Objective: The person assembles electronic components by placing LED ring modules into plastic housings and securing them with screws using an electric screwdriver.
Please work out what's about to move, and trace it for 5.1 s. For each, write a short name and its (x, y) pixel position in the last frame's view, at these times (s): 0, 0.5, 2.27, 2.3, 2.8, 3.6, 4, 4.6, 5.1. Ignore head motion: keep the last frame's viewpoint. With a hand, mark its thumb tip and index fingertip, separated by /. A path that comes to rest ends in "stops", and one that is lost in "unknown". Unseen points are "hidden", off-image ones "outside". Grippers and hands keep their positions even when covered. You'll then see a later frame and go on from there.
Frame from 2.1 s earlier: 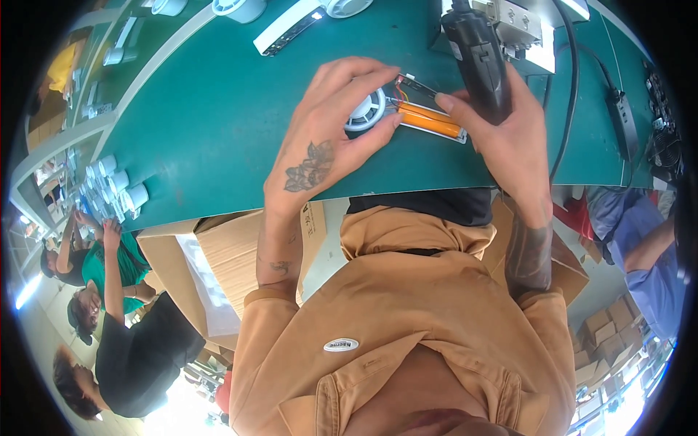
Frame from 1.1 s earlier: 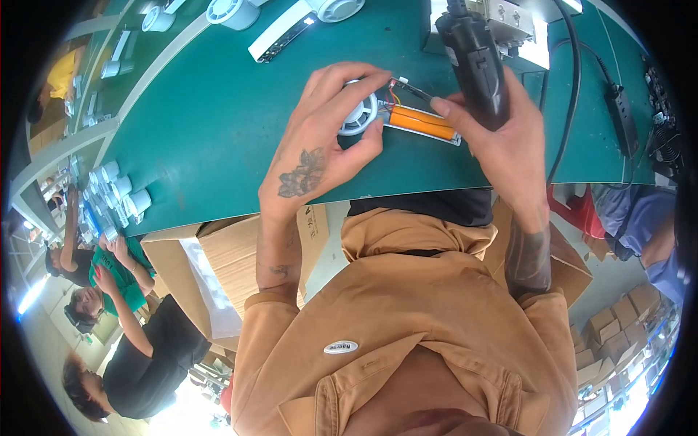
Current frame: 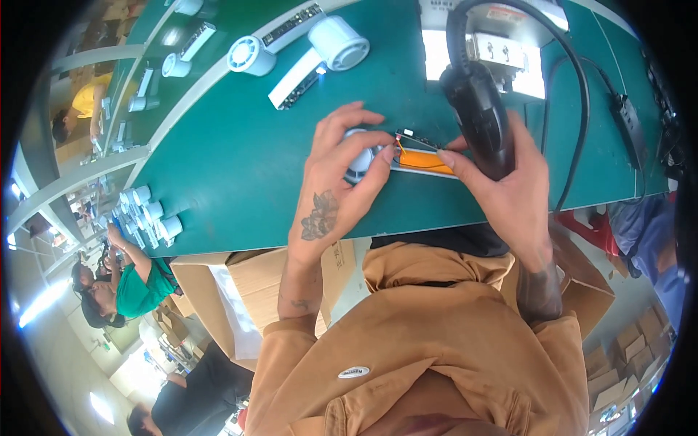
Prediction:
black electric screwdriver: (481, 120) (478, 119) (487, 118) (487, 118) (483, 131) (470, 131) (467, 130) (501, 126) (525, 123)
narrow black circuit board: (418, 141) (419, 138) (424, 137) (424, 137) (420, 141) (415, 146) (415, 146) (428, 146) (446, 138)
left hand: (388, 155)/(387, 143) (393, 155)/(388, 146) (392, 164)/(391, 149) (393, 164)/(392, 148) (396, 157)/(390, 149) (393, 163)/(383, 151) (390, 172)/(380, 149) (398, 181)/(395, 154) (396, 174)/(410, 151)
right hand: (450, 153)/(470, 119) (446, 154)/(467, 111) (452, 152)/(472, 124) (452, 152)/(472, 123) (452, 161)/(476, 118) (448, 161)/(470, 120) (445, 162)/(468, 122) (458, 159)/(478, 125) (474, 147)/(496, 123)

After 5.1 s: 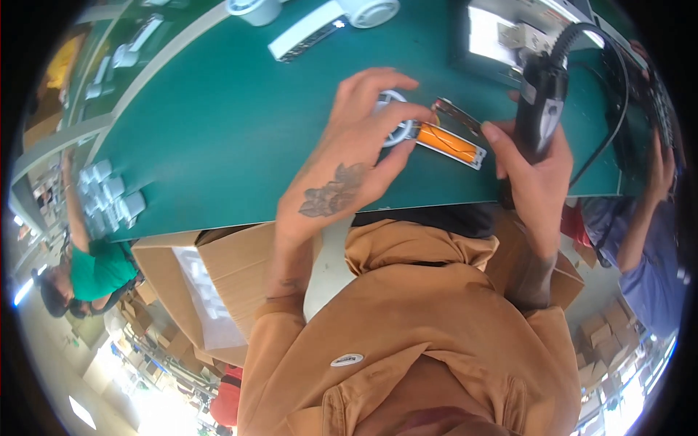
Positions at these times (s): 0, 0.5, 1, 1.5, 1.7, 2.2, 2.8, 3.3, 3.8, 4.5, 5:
black electric screwdriver: (539, 113) (558, 114) (513, 109) (525, 109) (530, 111) (516, 112) (499, 124) (506, 127) (648, 198) (618, 72) (648, 120)
light blue handheld fan housing: (420, 131) (426, 130) (419, 126) (421, 128) (423, 128) (420, 128) (414, 129) (421, 127) (424, 131) (437, 126) (443, 125)
narrow black circuit board: (459, 116) (460, 115) (442, 114) (453, 111) (454, 113) (446, 111) (447, 130) (450, 138) (460, 140) (473, 129) (478, 130)
left hand: (408, 146)/(428, 123) (414, 131)/(422, 119) (411, 122)/(408, 114) (420, 139)/(419, 119) (421, 141)/(418, 119) (417, 143)/(417, 115) (418, 151)/(430, 112) (408, 143)/(423, 132) (405, 148)/(430, 136) (424, 149)/(445, 130) (429, 147)/(448, 131)
right hand: (489, 128)/(508, 109) (496, 122)/(520, 112) (475, 133)/(491, 110) (482, 127)/(501, 111) (484, 129)/(503, 113) (472, 133)/(489, 112) (464, 149)/(490, 107) (479, 153)/(503, 117) unknown

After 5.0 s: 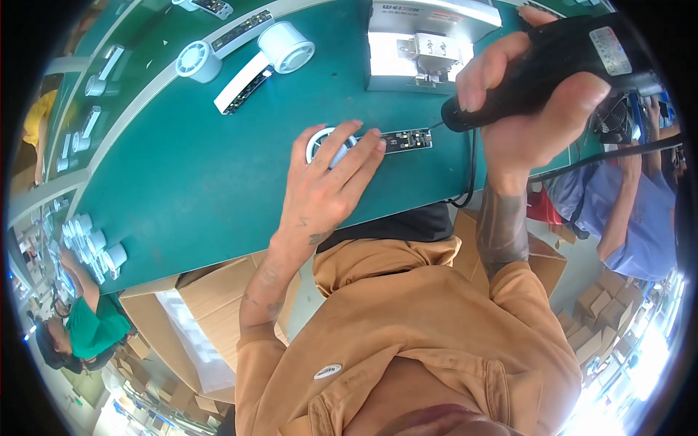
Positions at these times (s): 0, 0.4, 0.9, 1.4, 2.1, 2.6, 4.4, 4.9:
black electric screwdriver: (551, 71) (550, 79) (557, 96) (535, 5) (567, 99) (576, 114) (590, 32) (619, 82)
left hand: (362, 167)/(375, 148) (363, 168)/(375, 150) (365, 167)/(376, 147) (361, 152)/(380, 134) (362, 152)/(380, 135) (366, 152)/(384, 135) (369, 155)/(361, 94) (369, 155)/(367, 95)
right hand: (620, 106)/(505, 13) (615, 142)/(529, 23) (604, 161)/(521, 36) unknown

